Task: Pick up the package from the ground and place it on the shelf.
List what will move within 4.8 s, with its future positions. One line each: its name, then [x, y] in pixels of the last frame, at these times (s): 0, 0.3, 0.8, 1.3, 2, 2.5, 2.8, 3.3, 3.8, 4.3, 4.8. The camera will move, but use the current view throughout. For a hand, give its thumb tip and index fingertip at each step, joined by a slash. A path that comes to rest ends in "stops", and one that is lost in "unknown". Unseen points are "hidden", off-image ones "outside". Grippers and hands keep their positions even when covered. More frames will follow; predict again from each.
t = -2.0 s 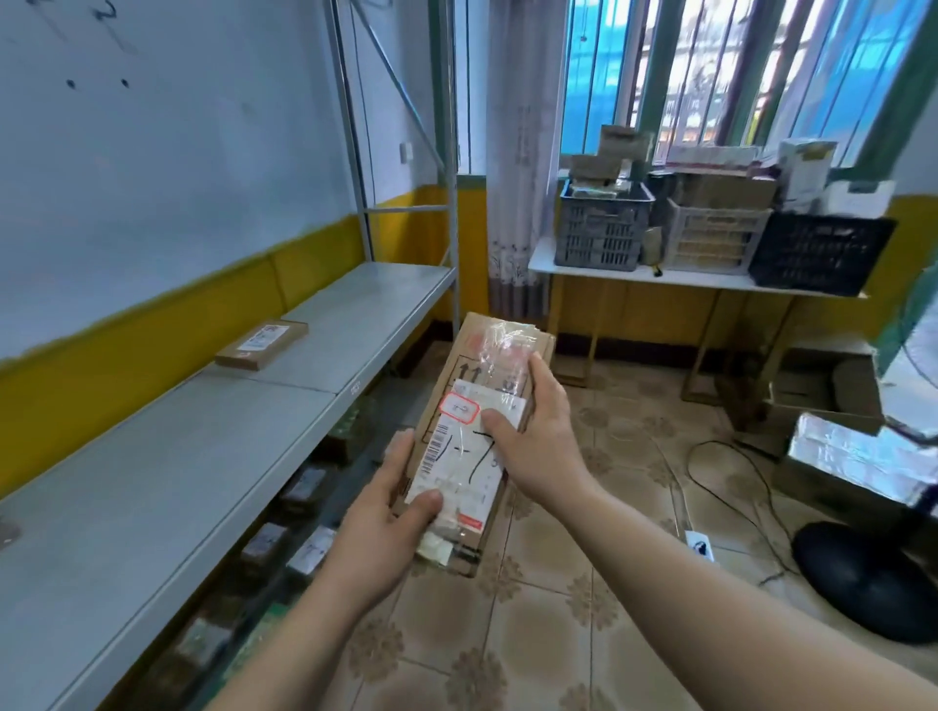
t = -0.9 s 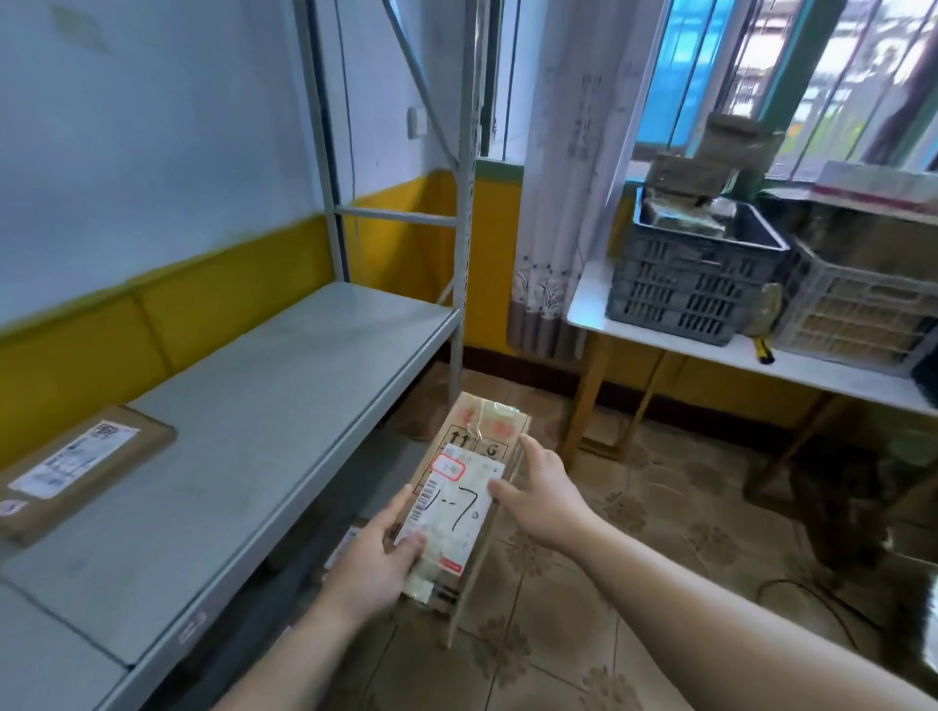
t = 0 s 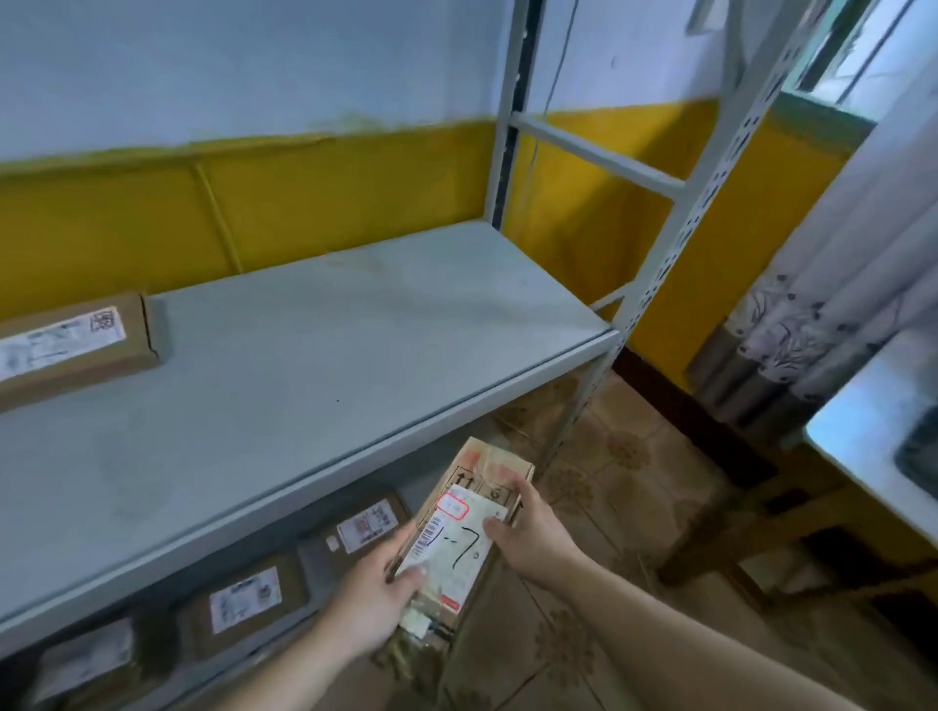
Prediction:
narrow taped cardboard box with black print: [456, 545] [463, 489] [468, 467] [475, 463] [461, 432] [448, 415] stops
left hand: [427, 561]/[420, 509] [442, 508]/[430, 480] [448, 466]/[443, 450] [465, 455]/[442, 436] [435, 439]/[431, 403] [422, 418]/[423, 385] [414, 418]/[415, 385] [424, 417]/[419, 384] [430, 397]/[415, 383] stops
right hand: [485, 515]/[506, 468] [472, 477]/[478, 450] [466, 453]/[471, 431] [471, 461]/[474, 443] stops

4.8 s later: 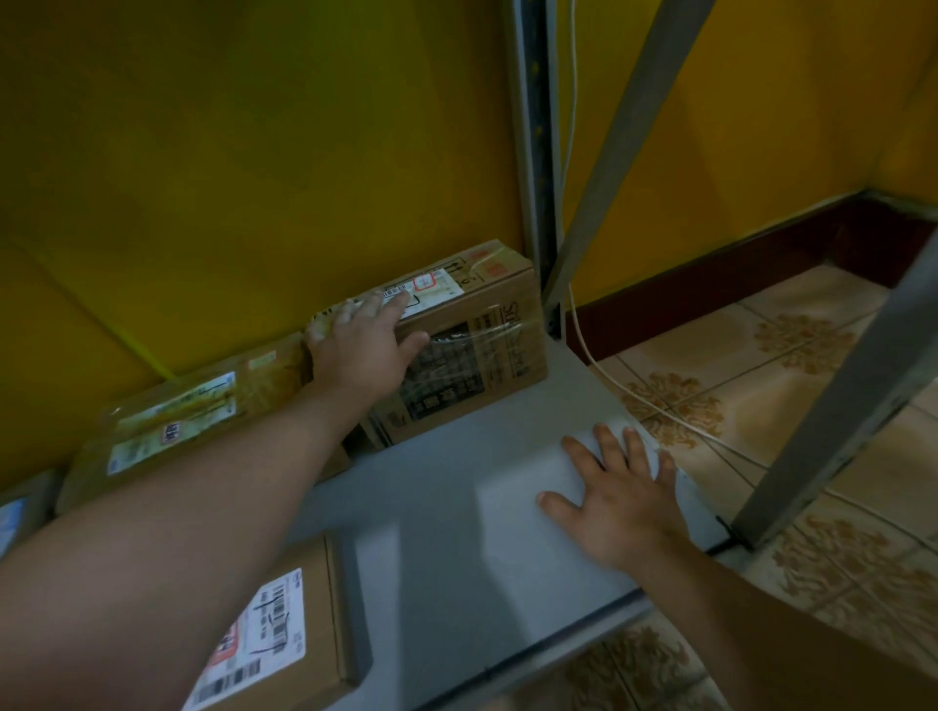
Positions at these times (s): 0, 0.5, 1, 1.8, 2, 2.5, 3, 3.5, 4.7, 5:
narrow taped cardboard box with black print: [437, 340] [437, 340] [418, 294] [418, 294] [418, 294] hidden hidden hidden hidden hidden
left hand: [424, 326]/[401, 284] [430, 347]/[410, 288] [447, 382]/[424, 320] unknown
right hand: [544, 484]/[567, 427] [543, 484]/[567, 428] [555, 489]/[592, 430] unknown

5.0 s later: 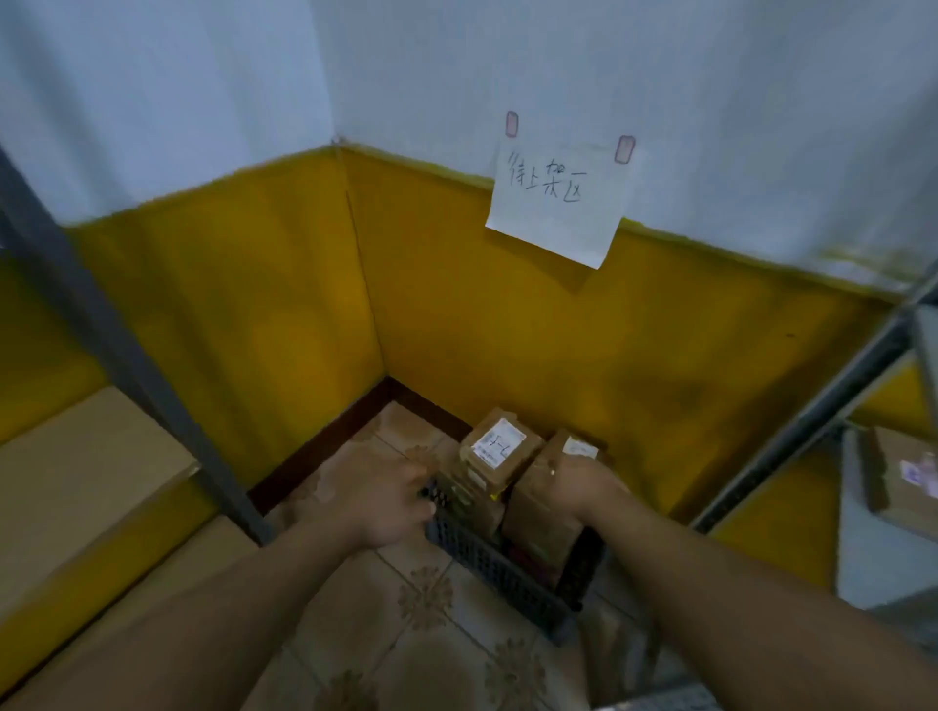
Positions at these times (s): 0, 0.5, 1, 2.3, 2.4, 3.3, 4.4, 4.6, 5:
large brown box with yellow-cornered label: [554, 501] [554, 501] [554, 501] [565, 485] [563, 486] [572, 493] [565, 405] [534, 368] [476, 334]
small brown parcel with white label: [500, 447] [500, 447] [500, 447] [497, 452] [495, 448] [502, 453] [452, 440] [436, 436] [436, 436]
left hand: [431, 500]/[419, 496] [466, 454]/[472, 447] [497, 454]/[496, 430] [490, 459]/[494, 437] [487, 456]/[491, 435] [521, 469]/[524, 443] [510, 416]/[521, 365] [472, 386]/[487, 322] [412, 341]/[427, 247]
right hand: [535, 476]/[547, 475] [567, 483]/[578, 488] [554, 470]/[580, 458] [557, 482]/[605, 485] [557, 483]/[607, 486] [572, 491]/[595, 500] [587, 412]/[641, 427] [545, 361]/[632, 382] [484, 345]/[714, 335]

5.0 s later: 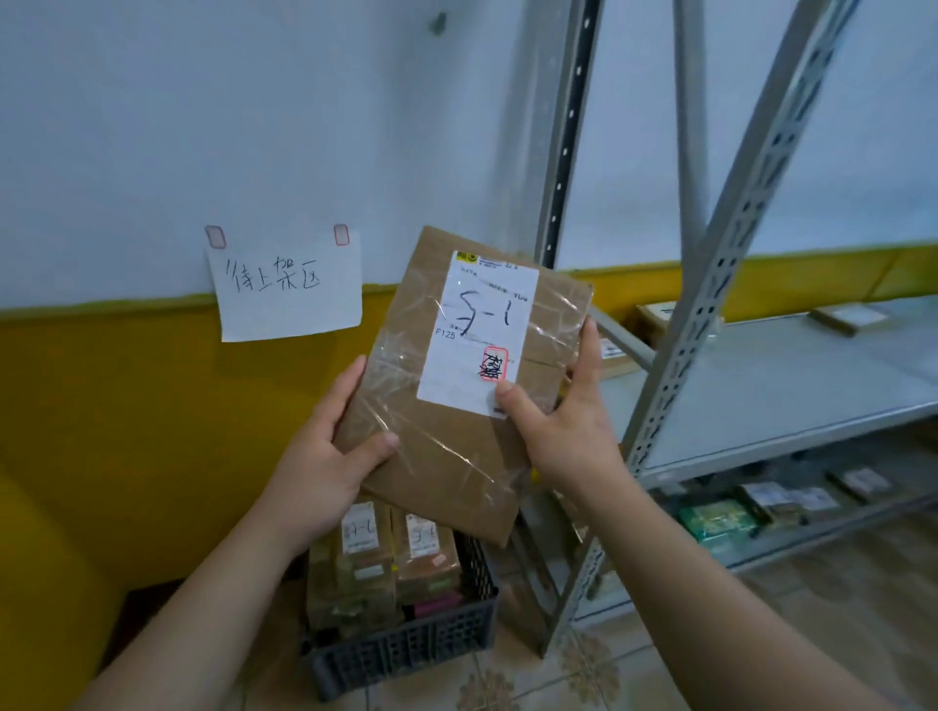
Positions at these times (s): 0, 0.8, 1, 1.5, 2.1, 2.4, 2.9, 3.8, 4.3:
large brown box with yellow-cornered label: [463, 381] outside outside outside outside outside outside outside outside
left hand: [395, 427]/[362, 349] outside outside outside outside outside outside outside [898, 304]/[867, 303]
right hand: [490, 379]/[590, 307] outside outside outside outside outside outside outside outside

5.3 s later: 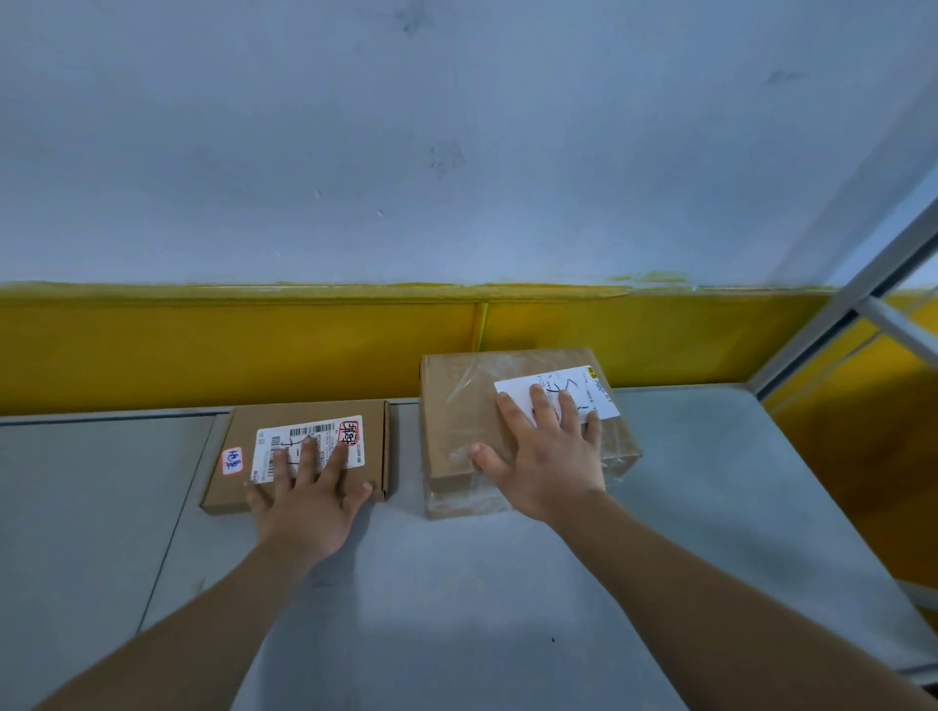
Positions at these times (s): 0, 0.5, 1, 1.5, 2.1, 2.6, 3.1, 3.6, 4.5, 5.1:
large brown box with yellow-cornered label: [520, 425] [524, 428] [479, 456] stops
left hand: [363, 474]/[337, 434] [371, 467]/[332, 440] [146, 576]/[90, 486] unknown
right hand: [474, 441]/[502, 389] [472, 434]/[502, 394] [243, 438]/[289, 357] unknown

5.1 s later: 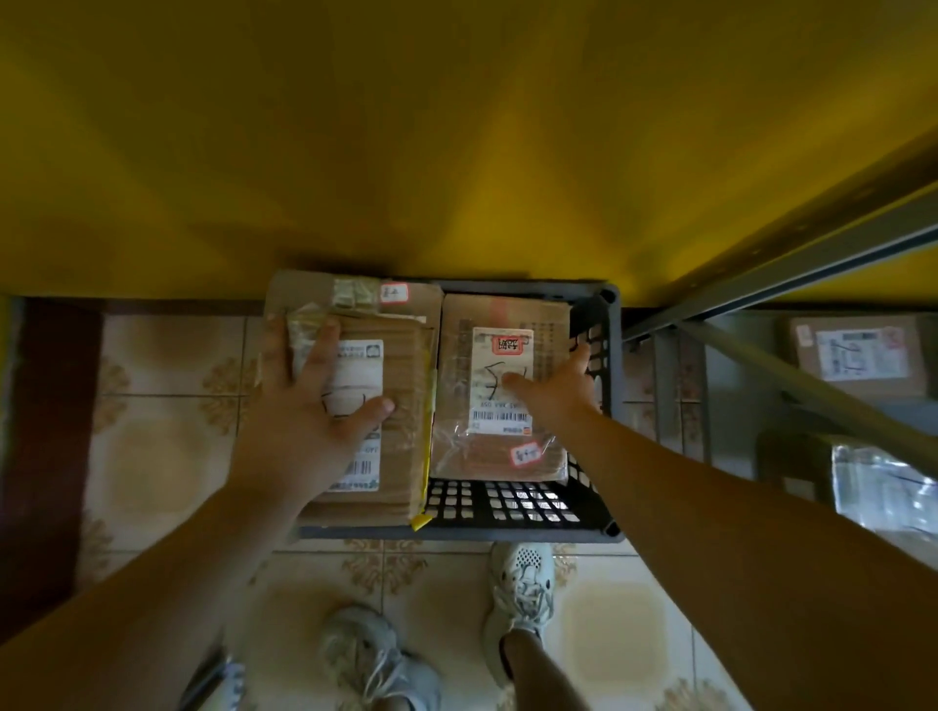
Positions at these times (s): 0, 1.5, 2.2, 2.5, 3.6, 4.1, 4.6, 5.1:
taped cardboard box with red-bordered stickers: [501, 387] [614, 376] hidden hidden hidden hidden hidden hidden
left hand: [388, 394]/[326, 311] [565, 463]/[536, 361] unknown
right hand: [493, 378]/[567, 340] [713, 357]/[703, 359] unknown

